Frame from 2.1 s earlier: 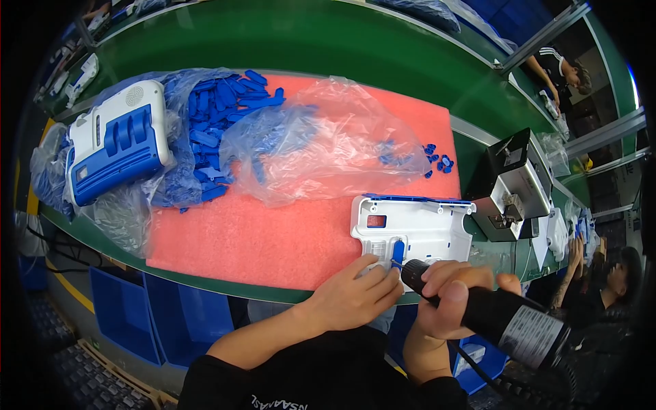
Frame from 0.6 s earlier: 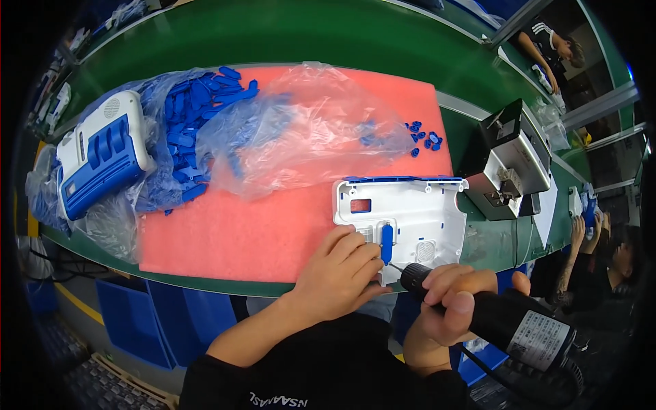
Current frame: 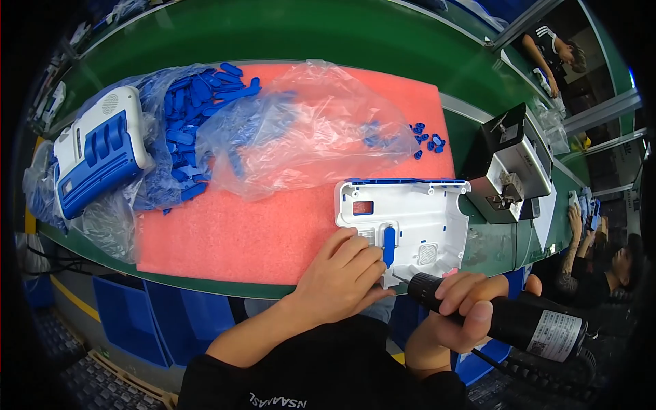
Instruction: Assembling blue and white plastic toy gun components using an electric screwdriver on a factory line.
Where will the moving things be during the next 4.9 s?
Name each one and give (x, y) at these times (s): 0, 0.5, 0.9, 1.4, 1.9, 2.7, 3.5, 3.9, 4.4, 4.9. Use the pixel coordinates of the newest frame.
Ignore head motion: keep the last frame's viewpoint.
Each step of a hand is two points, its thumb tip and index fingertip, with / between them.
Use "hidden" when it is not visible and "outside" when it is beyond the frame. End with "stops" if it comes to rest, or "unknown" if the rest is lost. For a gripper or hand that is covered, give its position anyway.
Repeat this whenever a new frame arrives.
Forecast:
black electric screwdriver: (504, 318) (508, 326) (512, 328) (510, 328) (508, 329) (490, 296) (458, 322) (564, 283) (529, 237) (528, 237)
white and blue toy gun shell: (403, 228) (402, 228) (402, 228) (403, 228) (402, 228) (401, 226) (400, 226) (399, 224) (313, 116) (295, 10)
clear plastic bag: (305, 130) (305, 130) (305, 130) (305, 130) (305, 130) (305, 130) (305, 130) (305, 130) (303, 99) (335, 26)
left hand: (384, 295)/(386, 265) (384, 293)/(389, 274) (380, 291)/(390, 275) (377, 290)/(389, 275) (380, 294)/(387, 276) (382, 292)/(382, 269) (377, 290)/(383, 264) (377, 291)/(388, 276) (317, 185)/(319, 158) (338, 39)/(335, 33)
right hand: (471, 304)/(523, 264) (497, 322)/(547, 271) (504, 328)/(552, 273) (501, 329)/(554, 271) (493, 336)/(538, 276) (474, 277)/(529, 248) (429, 300)/(469, 293) (566, 265)/(578, 246) (506, 215)/(527, 208) (505, 221)/(523, 213)

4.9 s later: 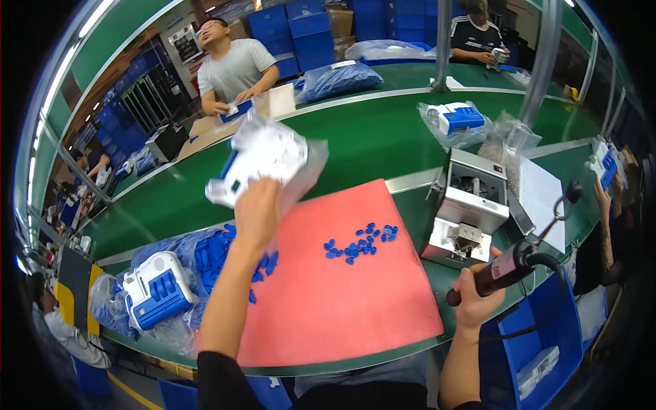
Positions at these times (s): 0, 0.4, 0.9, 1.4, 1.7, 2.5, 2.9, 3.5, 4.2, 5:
black electric screwdriver: (494, 275) (494, 285) (506, 290) (515, 297) (500, 286) (498, 259) (512, 226) (489, 213) stops
white and blue toy gun shell: (258, 164) (272, 149) (148, 236) stops
clear plastic bag: (287, 169) (276, 176) (149, 249) stops
white and blue toy gun shell: (455, 117) (455, 117) (455, 117) (425, 115) (390, 123) (321, 317) (324, 311) (277, 271) (319, 310) (341, 308)
clear plastic bag: (453, 131) (453, 131) (453, 131) (453, 131) (408, 124) (329, 334) (328, 333) (322, 303) (329, 312) (329, 312)
left hand: (280, 193)/(276, 191) (282, 178)/(281, 177) (408, 157)/(410, 124) (413, 140)/(418, 120) (366, 133)/(362, 114) (304, 352)/(290, 328) (322, 338)/(331, 311) (262, 297)/(256, 260) (293, 334)/(287, 316) (332, 351)/(327, 333)
right hand: (468, 270)/(493, 250) (468, 278)/(496, 259) (470, 286)/(502, 265) (466, 297)/(505, 272) (473, 284)/(502, 261) (471, 257)/(486, 253) (482, 234)/(502, 222) (384, 323)/(380, 310) (412, 235)/(411, 233) (403, 235)/(401, 226)

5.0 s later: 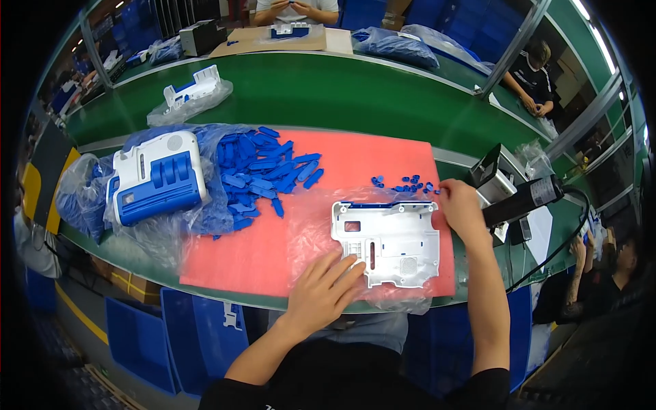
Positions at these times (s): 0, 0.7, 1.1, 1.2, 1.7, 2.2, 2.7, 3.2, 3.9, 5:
black electric screwdriver: (521, 202) (521, 202) (521, 202) (521, 202) (521, 202) (521, 202) (518, 225) (540, 203) (472, 235) (553, 204)
small blue plastic button: (437, 192) (370, 254) (369, 257) (369, 257) hidden hidden hidden hidden hidden hidden
long blue plastic strip: hidden hidden (278, 219) (338, 256) (370, 255) (371, 257) (365, 251) (368, 254) stops
left hand: (355, 289)/(357, 268) (274, 221)/(276, 205) (278, 228)/(282, 217) (325, 249)/(329, 238) (352, 293)/(355, 275) (363, 290)/(359, 268) (364, 290)/(367, 269) (369, 290)/(370, 271) stops
right hand: (440, 196)/(438, 188) (376, 259)/(375, 249) (392, 254)/(392, 241) (379, 260)/(376, 235) (375, 253)/(374, 241) (377, 253)/(378, 234) (513, 230)/(522, 206) (528, 185)/(537, 185) (429, 211)/(467, 179) (541, 184)/(552, 183)

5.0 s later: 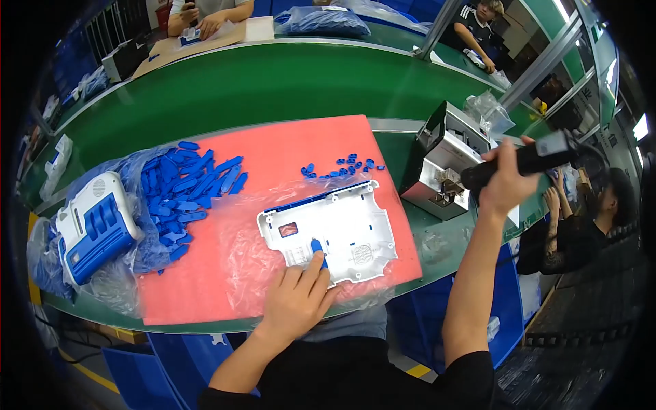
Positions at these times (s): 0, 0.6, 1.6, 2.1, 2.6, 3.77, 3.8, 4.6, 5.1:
black electric screwdriver: (521, 161) (425, 268) (479, 206) (509, 213) (397, 261) (389, 239) (404, 230) (447, 293) (394, 284)
right hand: (504, 141)/(517, 138) (406, 249)/(458, 200) (457, 187)/(481, 166) (492, 189)/(516, 173) (364, 242)/(416, 194) (349, 238)/(377, 209) (366, 224)/(394, 192) (425, 270)/(476, 223) (361, 278)/(404, 239)

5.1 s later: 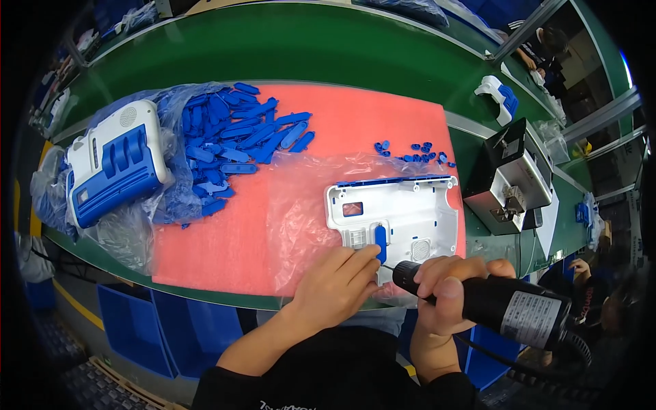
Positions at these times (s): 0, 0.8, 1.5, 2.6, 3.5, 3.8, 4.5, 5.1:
black electric screwdriver: (482, 299) (550, 250) (530, 257) (532, 265) (533, 229) (537, 167) stops
white and blue toy gun shell: (393, 225) (407, 227) outside (286, 24) (126, 39) stops
clear plastic bag: (343, 225) (360, 232) (361, 22) (268, 38) (126, 59) stops
white and blue toy gun shell: (498, 97) (498, 97) (498, 97) (498, 97) (475, 41) (381, 232) (357, 239) (390, 240)
left hand: (370, 286)/(376, 263) (375, 289)/(385, 266) outside (272, 58)/(270, 44) (346, 20)/(344, 31) (276, 187)/(278, 208) (301, 289)/(299, 271) (327, 282)/(331, 265)
right hand: (442, 284)/(491, 253) (543, 237)/(558, 226) (522, 240)/(535, 234) (523, 249)/(537, 241) (523, 223)/(544, 220) (543, 233)/(571, 242) (403, 182)/(401, 177) (550, 195)/(551, 190)

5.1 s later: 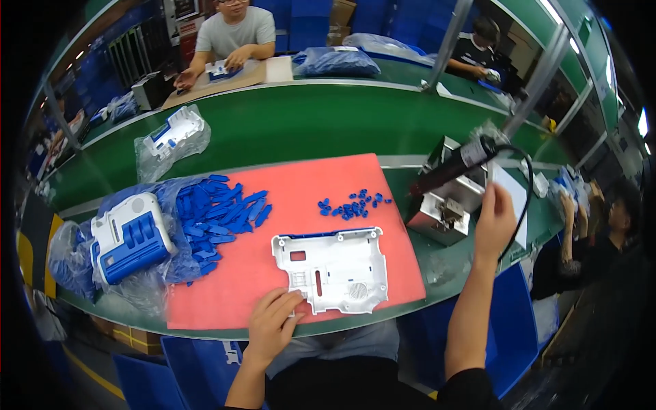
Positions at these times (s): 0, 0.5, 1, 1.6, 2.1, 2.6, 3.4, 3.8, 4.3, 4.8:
black electric screwdriver: (454, 166) (454, 166) (454, 166) (454, 166) (454, 166) (454, 166) (454, 166) (454, 166) (501, 205) (492, 226)
small blue plastic button: hidden (338, 210) (328, 286) (326, 293) (317, 290) (317, 290) hidden hidden hidden hidden
long blue plastic strip: hidden hidden hidden hidden (330, 315) (337, 292) (324, 289) (323, 288) (324, 287) (332, 283)
left hand: (301, 314)/(299, 299) (310, 323)/(306, 304) (267, 291)/(261, 277) (248, 231)/(244, 222) (313, 317)/(319, 311) (304, 322)/(295, 303) (312, 321)/(307, 306) (329, 321)/(323, 304) (322, 318)/(325, 303) (340, 317)/(334, 299)
right hand: (481, 191)/(483, 185) (344, 215)/(342, 208) (334, 288)/(330, 280) (344, 296)/(329, 289) (329, 306)/(310, 283) (341, 290)/(331, 275) (329, 280)/(328, 272) (401, 244)/(423, 224) (509, 185)/(504, 176) (497, 212)/(495, 192)

